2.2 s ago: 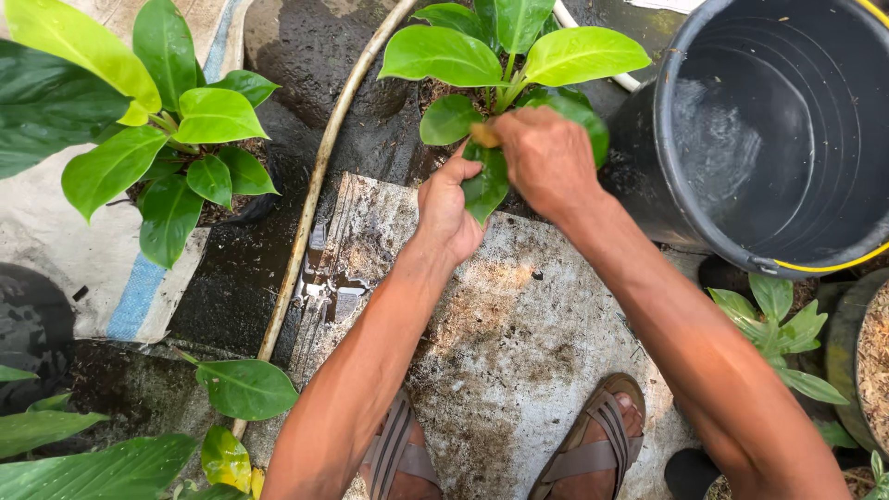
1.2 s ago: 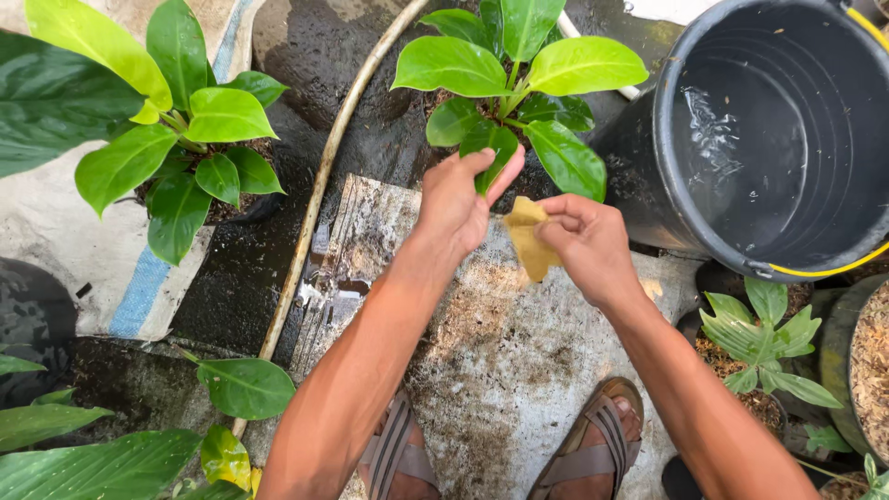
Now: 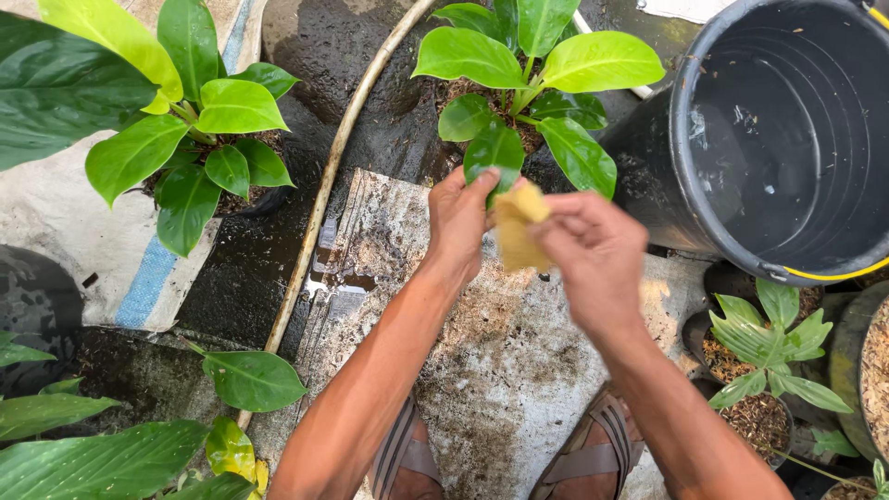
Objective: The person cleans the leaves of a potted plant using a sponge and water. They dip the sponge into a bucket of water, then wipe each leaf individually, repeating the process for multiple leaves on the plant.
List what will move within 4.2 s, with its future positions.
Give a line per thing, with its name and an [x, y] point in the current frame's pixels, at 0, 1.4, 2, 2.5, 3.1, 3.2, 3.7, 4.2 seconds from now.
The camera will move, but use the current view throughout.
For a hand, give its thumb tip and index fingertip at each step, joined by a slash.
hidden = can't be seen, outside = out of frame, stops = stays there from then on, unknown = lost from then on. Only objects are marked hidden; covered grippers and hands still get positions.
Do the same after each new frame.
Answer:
yellow sponge: [520, 226] [777, 191] [743, 204] stops
smaller green plant in black pot: [517, 100] [517, 100] [517, 100] [527, 90] outside outside outside outside
left hand: [498, 166]/[510, 170] [472, 214]/[483, 218] [444, 192]/[445, 180] [417, 197]/[416, 180] [385, 223]/[384, 209] [376, 228]/[376, 214] [308, 241]/[306, 229] [161, 229]/[168, 215]
right hand: [538, 212]/[539, 196] [795, 177]/[790, 157] [542, 206]/[539, 204] [544, 127]/[551, 113] [572, 7]/[556, 15] [562, 4]/[547, 8] [477, 41]/[466, 51] [242, 132]/[243, 143]

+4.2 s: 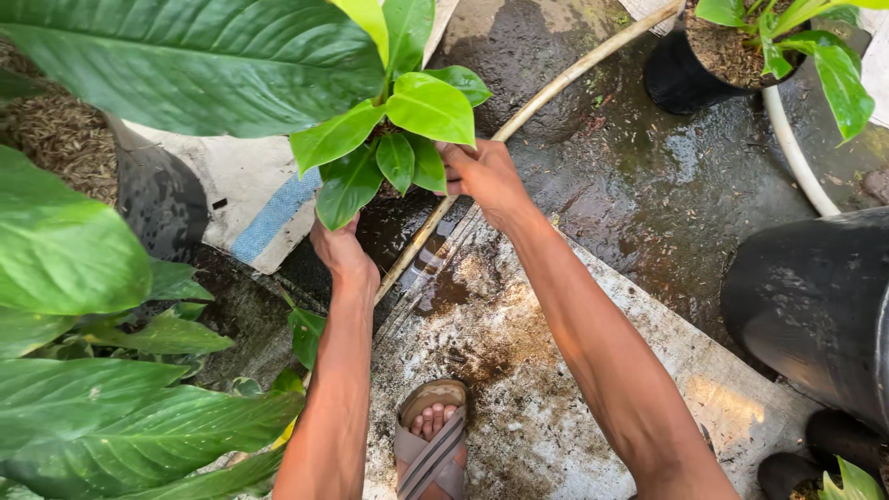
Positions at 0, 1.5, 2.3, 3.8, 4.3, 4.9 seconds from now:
larger potted plant with big yellow-green leaf: [389, 128] [788, 276] outside [843, 331] [737, 261] [756, 268]
left hand: [328, 199]/[334, 185] [665, 325]/[683, 289] [769, 365]/[785, 300] [709, 415]/[744, 356] [663, 413]/[701, 330] [652, 373]/[707, 311]
right hand: [443, 144]/[434, 150] outside [711, 415]/[704, 381] outside outside/[797, 218] outside

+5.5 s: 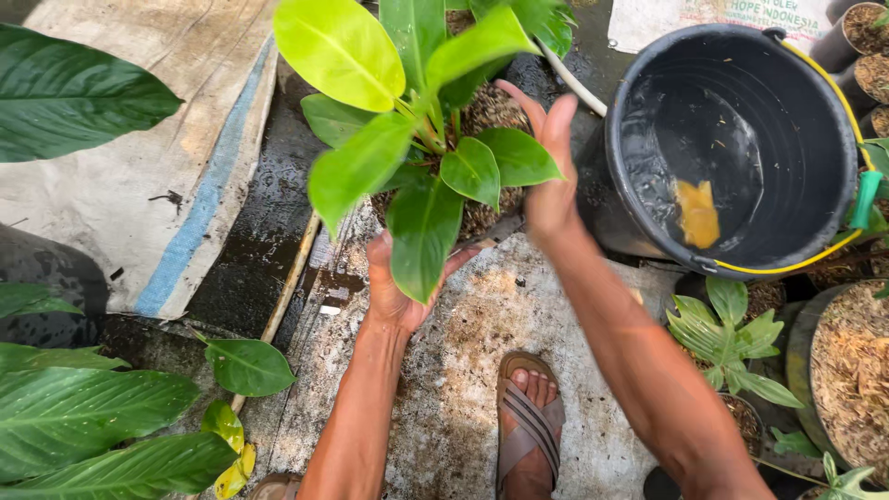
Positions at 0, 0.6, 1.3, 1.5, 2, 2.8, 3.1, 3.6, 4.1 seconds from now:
larger potted plant with big yellow-green leaf: [447, 146] [460, 164] [495, 151] [472, 154] [462, 145] [443, 128] [451, 131] [462, 153] [446, 124]
left hand: [386, 235]/[433, 202] [389, 242]/[432, 215] [419, 221]/[432, 189] [403, 222]/[422, 194] [349, 231]/[407, 179] [373, 207]/[431, 170] [396, 208]/[437, 180] [359, 241]/[426, 188] [380, 209]/[422, 168]
right hand: [563, 118]/[528, 89] [592, 138]/[532, 115] [619, 156]/[595, 116] [582, 215]/[573, 152] [499, 190]/[497, 184] [686, 114]/[676, 158] [517, 202]/[543, 132] [540, 56]/[502, 72] [483, 249]/[524, 162]

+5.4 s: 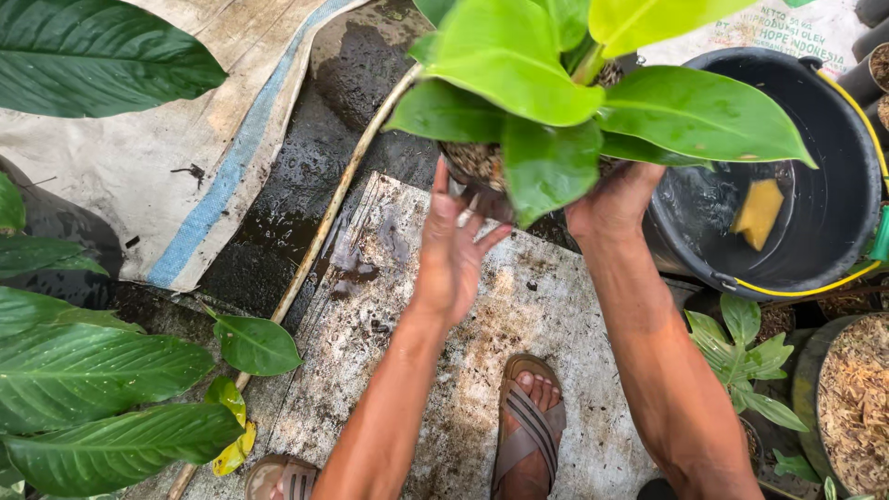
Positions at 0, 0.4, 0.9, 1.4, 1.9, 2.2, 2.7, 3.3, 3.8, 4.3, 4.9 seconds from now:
larger potted plant with big yellow-green leaf: [549, 111] [534, 127] [539, 141] [495, 121] [491, 97] [500, 98] [492, 113] [513, 165] [490, 136] [494, 85] [521, 131]
left hand: [439, 200]/[448, 158] [479, 209]/[483, 178] [470, 221]/[490, 186] [419, 197]/[452, 159] [442, 165]/[476, 156] [461, 169]/[491, 165] [437, 178]/[469, 162] [418, 220]/[452, 188] [395, 188]/[456, 158] [429, 147]/[474, 139] [416, 159]/[450, 138]
right hand: [654, 126]/[615, 101] [616, 159]/[597, 136] [632, 140]/[621, 97] [648, 135]/[643, 148] [655, 134]/[640, 140] [565, 145]/[588, 91] [627, 81]/[567, 51] [626, 20]/[550, 63] [641, 141]/[617, 163] [648, 136]/[629, 140] [627, 97]/[564, 77]

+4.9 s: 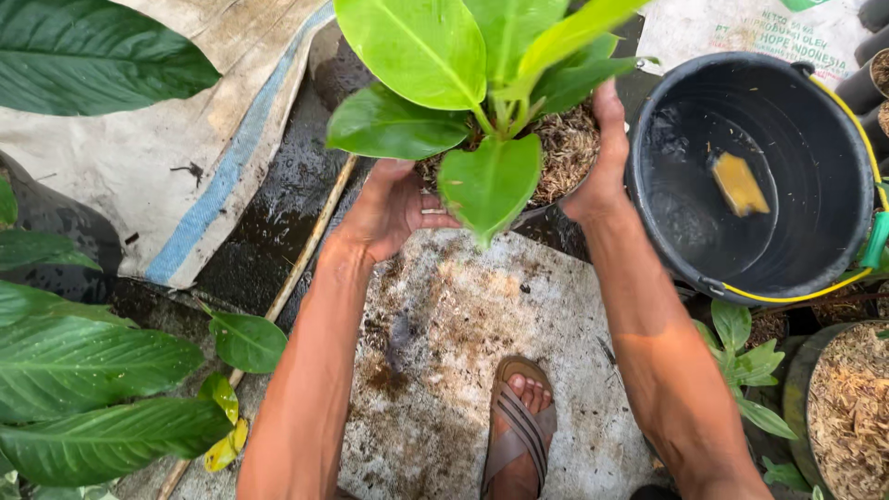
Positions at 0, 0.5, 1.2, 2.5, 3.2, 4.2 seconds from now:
larger potted plant with big yellow-green leaf: [511, 132] [499, 136] [475, 159] [487, 115] [487, 173] [488, 150]
left hand: [407, 158]/[444, 139] [454, 213]/[450, 174] [390, 203]/[425, 189] [398, 170]/[444, 140] [381, 187]/[422, 177] [370, 197]/[435, 153]
right hand: [615, 99]/[555, 80] [633, 130]/[591, 82] [585, 74]/[534, 77] [630, 159]/[621, 112] [562, 73]/[527, 77] [568, 132]/[559, 117]

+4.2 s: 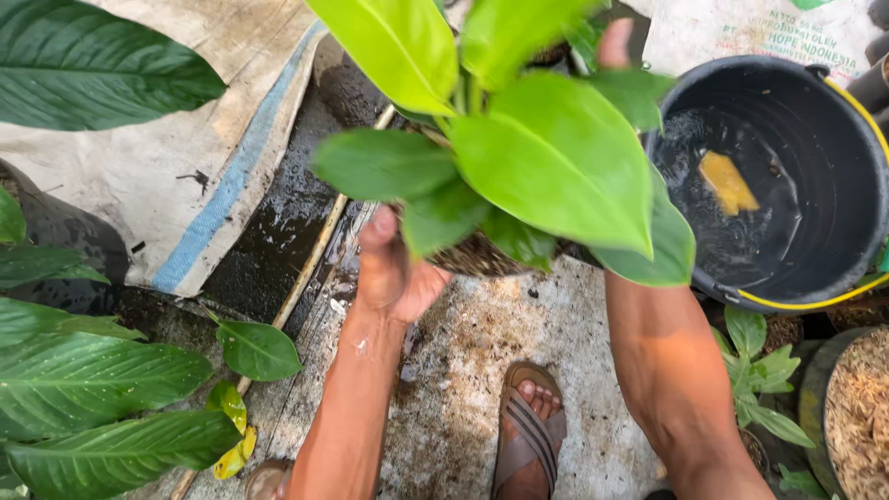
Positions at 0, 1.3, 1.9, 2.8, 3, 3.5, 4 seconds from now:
larger potted plant with big yellow-green leaf: [493, 160] [481, 128] [473, 150] [497, 173] [463, 165] [449, 129] [473, 141]
left hand: [375, 212]/[440, 165] [401, 181]/[463, 143] [396, 205]/[445, 160] [382, 216]/[441, 179] [355, 207]/[431, 169] [360, 185]/[424, 138] [408, 205]/[412, 162]
right hand: [573, 140]/[563, 124] [573, 156]/[577, 99] [610, 108]/[549, 78] [592, 76]/[526, 76] [565, 108]/[516, 105] [530, 183]/[555, 112] [565, 178]/[532, 172]

